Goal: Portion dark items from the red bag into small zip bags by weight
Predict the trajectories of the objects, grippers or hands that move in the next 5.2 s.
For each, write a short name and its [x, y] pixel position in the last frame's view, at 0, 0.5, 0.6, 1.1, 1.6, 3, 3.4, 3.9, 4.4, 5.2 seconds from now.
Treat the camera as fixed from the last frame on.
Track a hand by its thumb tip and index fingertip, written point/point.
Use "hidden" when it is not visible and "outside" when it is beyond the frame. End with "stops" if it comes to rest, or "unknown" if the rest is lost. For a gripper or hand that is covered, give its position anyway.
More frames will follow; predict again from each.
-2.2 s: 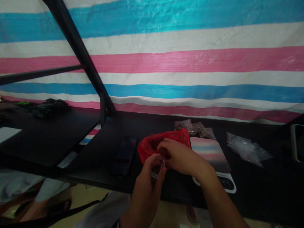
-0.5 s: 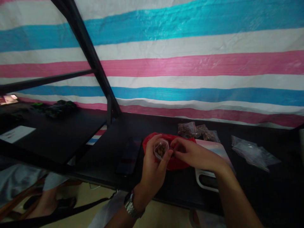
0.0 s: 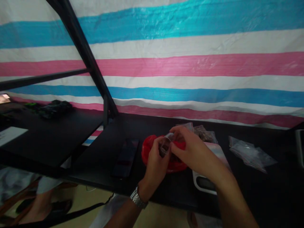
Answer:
small clear zip bag: [164, 149] [163, 149] [162, 150] [162, 146] [159, 146] [167, 163] [158, 162] [160, 161] [161, 160] [164, 158]
small clear scoop cup: [169, 139] [165, 141] [164, 141] [172, 137] [169, 146] hidden hidden hidden hidden hidden
left hand: [170, 146]/[167, 140] [169, 148]/[166, 138] [169, 148]/[166, 137] [169, 145]/[163, 136] [164, 149]/[159, 133] [160, 147]/[163, 148] [158, 147]/[153, 150] [161, 148]/[157, 149] [165, 146]/[158, 149] [163, 146]/[162, 150]
right hand: [173, 143]/[168, 133] [172, 146]/[160, 138] [171, 146]/[160, 138] [175, 142]/[170, 131] [172, 149]/[167, 143] [171, 147]/[168, 145] [176, 155]/[170, 156] [182, 154]/[176, 157] [183, 156]/[177, 161] [168, 144]/[170, 150]

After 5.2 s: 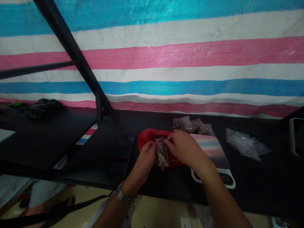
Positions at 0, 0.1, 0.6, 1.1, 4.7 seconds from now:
small clear zip bag: [161, 153] [160, 153] [160, 153] [161, 145] [208, 148]
left hand: [160, 141]/[159, 145] [159, 141]/[158, 144] [160, 139]/[158, 145] [157, 137]/[157, 138] unknown
right hand: [165, 139]/[167, 145] [164, 138]/[167, 144] [164, 141]/[166, 149] [168, 138]/[167, 142] [210, 133]/[208, 135]

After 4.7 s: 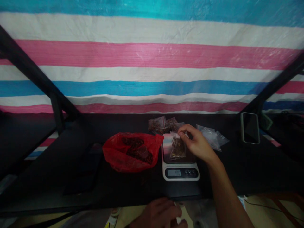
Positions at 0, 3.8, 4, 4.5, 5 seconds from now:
small clear zip bag: [178, 147] [184, 150] [179, 142] [166, 141] [160, 137]
right hand: [179, 132]/[177, 135] [178, 135]/[174, 137] [179, 135]/[177, 137] [167, 130]/[169, 121] [166, 129]/[171, 122]

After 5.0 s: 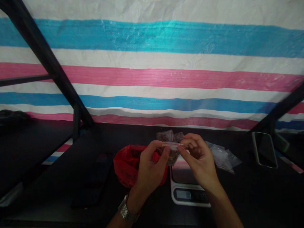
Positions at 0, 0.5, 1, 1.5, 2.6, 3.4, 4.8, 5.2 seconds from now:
small clear zip bag: [172, 154] [171, 159] [169, 163] [167, 164] [186, 137] stops
left hand: [168, 146]/[169, 150] [169, 151]/[172, 154] [168, 150]/[173, 159] [167, 151]/[170, 156] [144, 138]/[152, 142] [133, 139]/[139, 141] [134, 157]/[138, 156] [134, 147]/[141, 146]
right hand: [178, 146]/[183, 139] [173, 149]/[176, 145] [172, 155]/[177, 149] [173, 152]/[175, 151] [185, 139]/[183, 135] [185, 144]/[179, 135] [155, 162]/[143, 162] [179, 149]/[171, 148]

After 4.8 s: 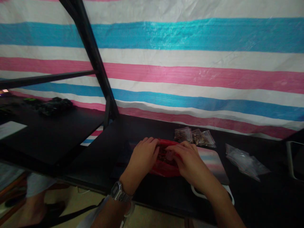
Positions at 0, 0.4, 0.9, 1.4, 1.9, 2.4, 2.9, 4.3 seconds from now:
small clear scoop cup: [170, 155] [175, 161] [175, 161] hidden hidden hidden [166, 160] [177, 152]
small clear zip bag: hidden hidden [239, 154] [216, 149] [193, 163] [175, 153] [156, 163] [152, 164]
left hand: [158, 147]/[160, 146] [161, 137]/[166, 137] [173, 136]/[178, 138] [211, 168]/[211, 137] [193, 166]/[198, 148] [181, 155]/[178, 146] [165, 169]/[162, 166] [163, 165]/[159, 163]
right hand: [177, 154]/[166, 152] [203, 146]/[194, 143] [233, 160]/[234, 161] [223, 153]/[219, 152] [195, 159]/[188, 164] [188, 152]/[182, 148] [172, 159]/[171, 161] [176, 153]/[173, 152]

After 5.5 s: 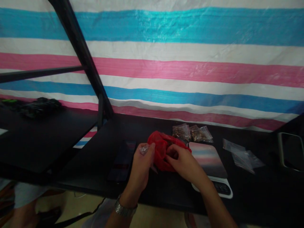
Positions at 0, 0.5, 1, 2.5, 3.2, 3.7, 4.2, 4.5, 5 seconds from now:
small clear scoop cup: hidden [167, 152] [173, 146] hidden [165, 155] [167, 150] [165, 145] [166, 141] [175, 154]
small clear zip bag: [144, 151] [144, 148] [168, 152] [148, 161] [146, 154] [145, 152] [160, 153] [158, 150] [181, 189]
left hand: [157, 142]/[151, 146] [154, 145]/[144, 138] [173, 154]/[170, 145] [158, 153]/[153, 153] [154, 146]/[151, 146] [152, 148]/[145, 143] [160, 153]/[161, 142] [161, 149]/[158, 142] [183, 184]/[181, 174]
right hand: [166, 156]/[165, 156] [170, 150]/[170, 151] [177, 149]/[174, 145] [169, 161]/[167, 160] [163, 157]/[161, 152] [170, 150]/[167, 148] [168, 151]/[164, 144] [170, 148]/[167, 140] [177, 156]/[171, 154]

